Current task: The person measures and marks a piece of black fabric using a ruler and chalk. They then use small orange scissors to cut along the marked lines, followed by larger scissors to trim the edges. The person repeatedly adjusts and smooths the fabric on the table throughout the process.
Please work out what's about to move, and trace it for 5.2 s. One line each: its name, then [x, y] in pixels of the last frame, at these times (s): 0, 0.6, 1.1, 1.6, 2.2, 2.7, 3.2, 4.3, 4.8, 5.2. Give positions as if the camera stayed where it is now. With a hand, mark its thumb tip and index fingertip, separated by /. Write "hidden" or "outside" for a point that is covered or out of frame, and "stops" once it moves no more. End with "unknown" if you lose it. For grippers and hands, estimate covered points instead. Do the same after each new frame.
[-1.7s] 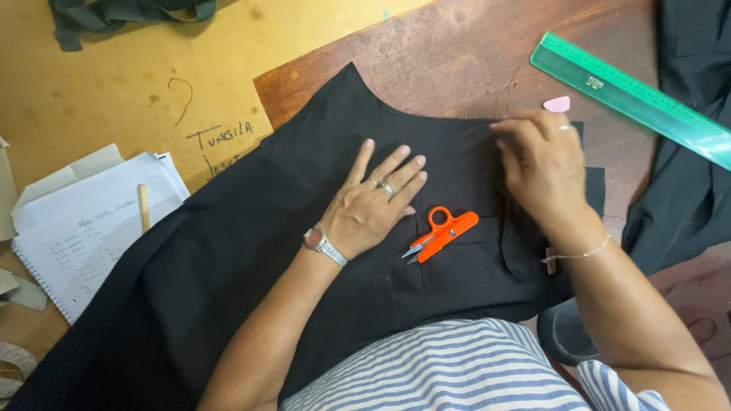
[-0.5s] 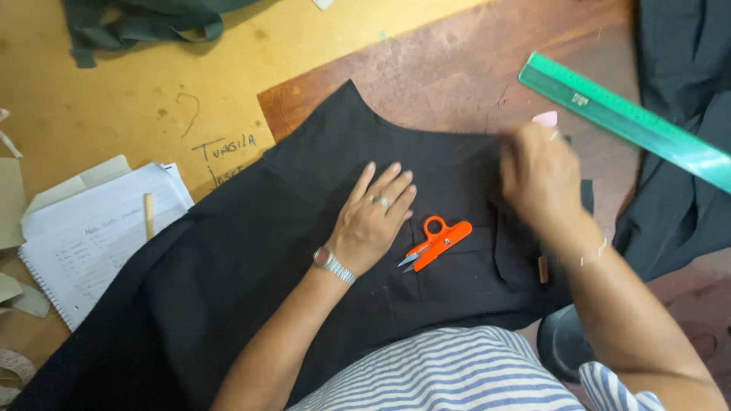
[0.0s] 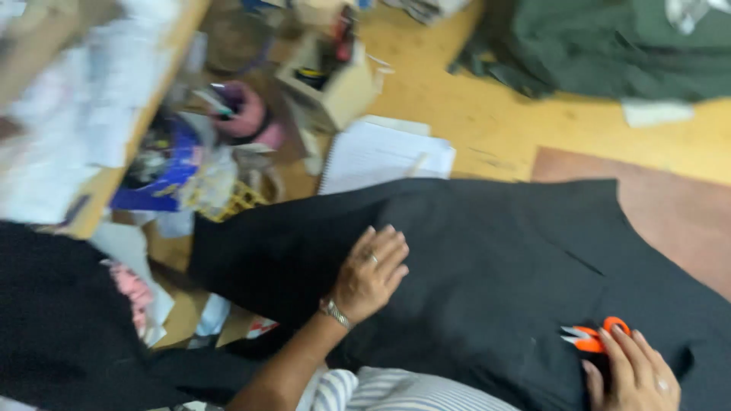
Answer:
black fabric trouser piece with pocket: [480, 280] [341, 257] [341, 257] [341, 257] [331, 253] [342, 246] [358, 242] [361, 244] stops
small orange thread snips: [597, 338] [550, 307] [470, 241] stops
large scissors with red and black handles: [344, 37] [261, 63] [449, 162] outside outside [644, 117] [625, 124] [599, 131] [575, 137] [564, 143]
left hand: [403, 263]/[406, 246] [261, 84]/[250, 52] [253, 182]/[255, 184] [713, 388]/[704, 375] [543, 189]/[542, 188] [529, 160]/[533, 169] [536, 157]/[537, 158] [535, 156]/[537, 157] [540, 157]/[543, 155] [544, 159]/[546, 158]
right hand: [585, 356]/[602, 328] [550, 328]/[567, 298] [510, 318]/[483, 296] [687, 295]/[640, 282] [692, 233]/[647, 210] [700, 136]/[643, 128] [698, 112]/[648, 131] [660, 133]/[620, 132] [630, 140]/[594, 150] [618, 150]/[590, 153]

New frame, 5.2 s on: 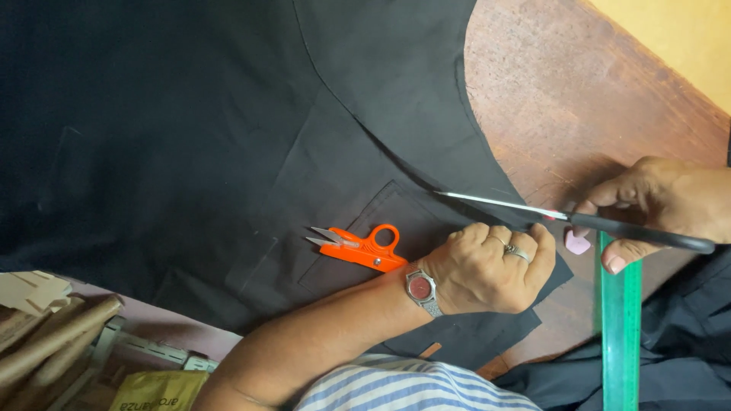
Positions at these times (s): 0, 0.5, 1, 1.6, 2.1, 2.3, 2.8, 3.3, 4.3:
black fabric trouser piece with pocket: [211, 154] [207, 156] [183, 144] [184, 173] [205, 147] [195, 155] [187, 136] [192, 115] [216, 102]
small orange thread snips: [364, 250] [364, 250] [364, 250] [364, 250] [364, 250] [364, 250] [364, 250] [364, 250] [449, 200]
large scissors with red and black handles: [565, 217] [569, 237] [689, 81] [677, 79] stops
left hand: [531, 235]/[534, 232] [555, 298]/[559, 289] [511, 239]/[522, 239] outside [315, 132]/[315, 72] [342, 106]/[358, 11] [411, 103]/[433, 57] [509, 47]/[499, 61] outside
right hand: [604, 271]/[575, 244] [618, 296]/[571, 250] [678, 151]/[717, 102] [530, 240]/[553, 211] [287, 230]/[313, 146] [381, 161]/[436, 98] [512, 203]/[554, 183] [489, 230]/[486, 219] [468, 216]/[485, 171]

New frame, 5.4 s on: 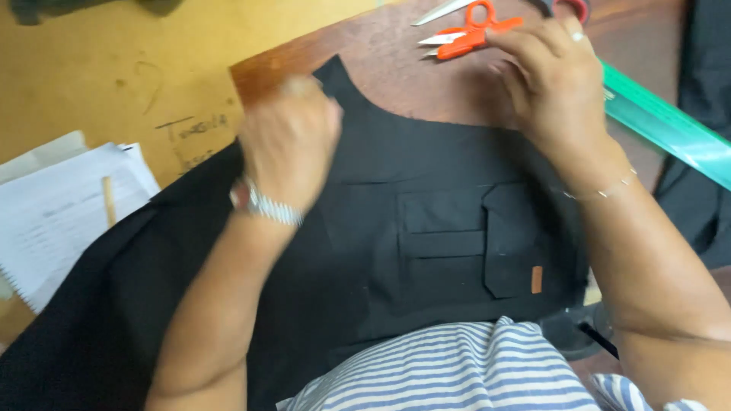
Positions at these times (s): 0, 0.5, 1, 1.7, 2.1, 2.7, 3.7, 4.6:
black fabric trouser piece with pocket: [286, 251] [299, 243] [296, 247] [294, 248] [293, 251] [293, 252] [295, 256] [292, 261]
left hand: [333, 98]/[318, 93] [438, 164]/[432, 142] [423, 146]/[432, 141] [433, 164]/[456, 144] [434, 163]/[462, 139] [391, 169]/[399, 161] [411, 175]/[399, 158] [395, 193]/[398, 182]
right hand: [494, 60]/[493, 42] [476, 140]/[466, 126] [469, 126]/[463, 123] [498, 118]/[474, 121] [488, 127]/[469, 124] [452, 152]/[444, 154] [432, 154]/[439, 153] [440, 168]/[431, 158]

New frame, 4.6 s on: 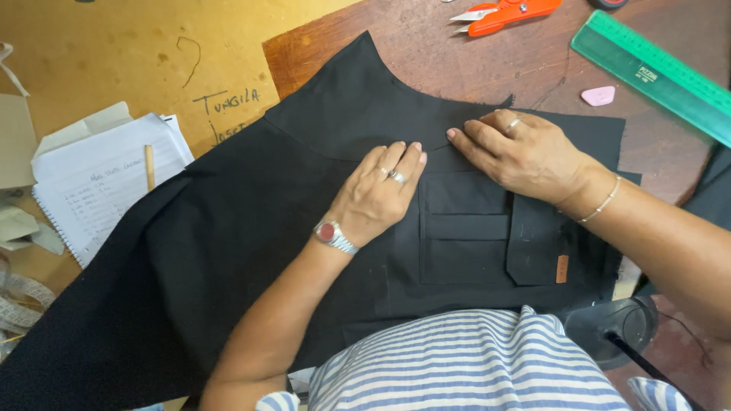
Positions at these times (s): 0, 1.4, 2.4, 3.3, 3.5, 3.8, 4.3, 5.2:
black fabric trouser piece with pocket: [314, 234] [314, 232] [309, 231] [312, 226] [310, 224] [306, 216] [314, 222] [314, 219]
left hand: [418, 170]/[422, 159] [466, 316]/[413, 318] [398, 151]/[397, 153] [458, 223]/[420, 151] [459, 220]/[424, 151] [455, 218]/[423, 153] [459, 205]/[424, 150] [455, 133]/[451, 127]
right hand: [466, 144]/[457, 135] [480, 140]/[438, 135] [470, 136]/[446, 129] [467, 173]/[470, 126] [452, 147]/[453, 133] [429, 142]/[430, 138] [521, 103]/[521, 92] [486, 115]/[486, 109]

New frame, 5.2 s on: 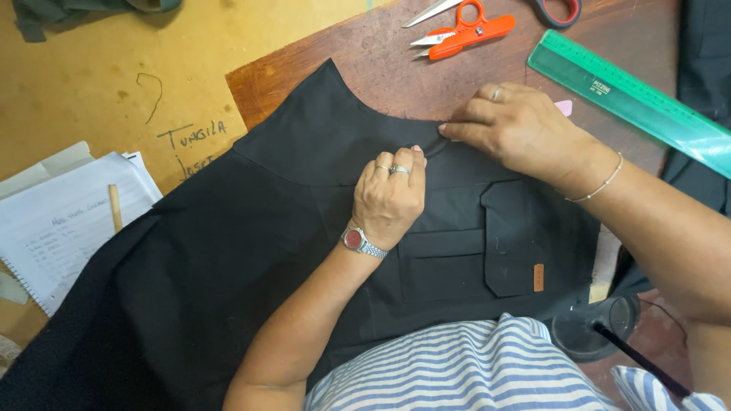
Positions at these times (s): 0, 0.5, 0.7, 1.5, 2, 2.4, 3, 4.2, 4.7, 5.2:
left hand: [421, 156]/[417, 151] [441, 183]/[435, 149] [456, 202]/[447, 137] [456, 201]/[449, 134] [449, 202]/[448, 143] [442, 213]/[414, 166] [351, 216]/[318, 187] [367, 208]/[387, 183] [434, 250]/[402, 179] [394, 226]/[312, 170]
right hand: [450, 137]/[449, 131] [474, 136]/[460, 128] [500, 117]/[467, 117] [476, 118]/[477, 118] [456, 159]/[449, 137] [437, 174]/[433, 142] [441, 192]/[438, 146] [440, 193]/[439, 147] [434, 206]/[426, 154] [435, 207]/[428, 155]

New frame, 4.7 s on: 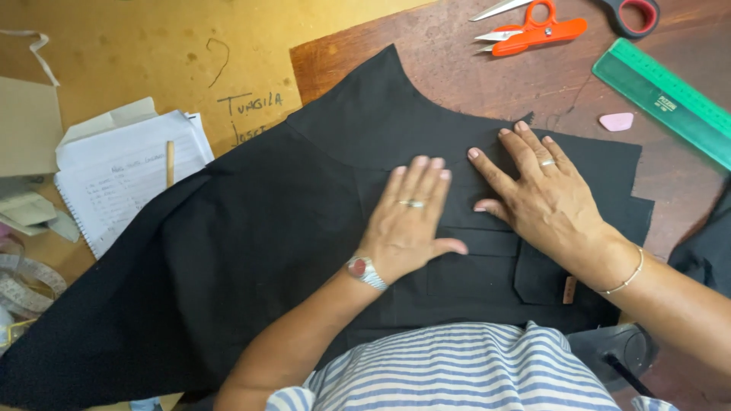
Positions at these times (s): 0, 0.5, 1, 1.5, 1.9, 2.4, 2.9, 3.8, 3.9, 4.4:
black fabric trouser piece with pocket: [326, 240] [325, 239] [325, 231] [326, 228] [330, 235] [336, 251] [331, 256] [327, 247] stops
left hand: [467, 249]/[445, 174] [430, 219]/[358, 154] [490, 241]/[471, 167] [519, 229]/[494, 152] [514, 233]/[499, 156] [526, 245]/[503, 156] [495, 259]/[476, 175] [498, 253]/[481, 168] [497, 254]/[480, 170] [408, 246]/[382, 186]
right hand: [474, 205]/[473, 153] [475, 206]/[476, 153] [483, 202]/[492, 146] [485, 202]/[499, 140] [489, 194]/[504, 138] [512, 173]/[506, 143] [503, 132]/[503, 124] [519, 124]/[508, 116] [492, 141]/[490, 129] [519, 131]/[516, 120]

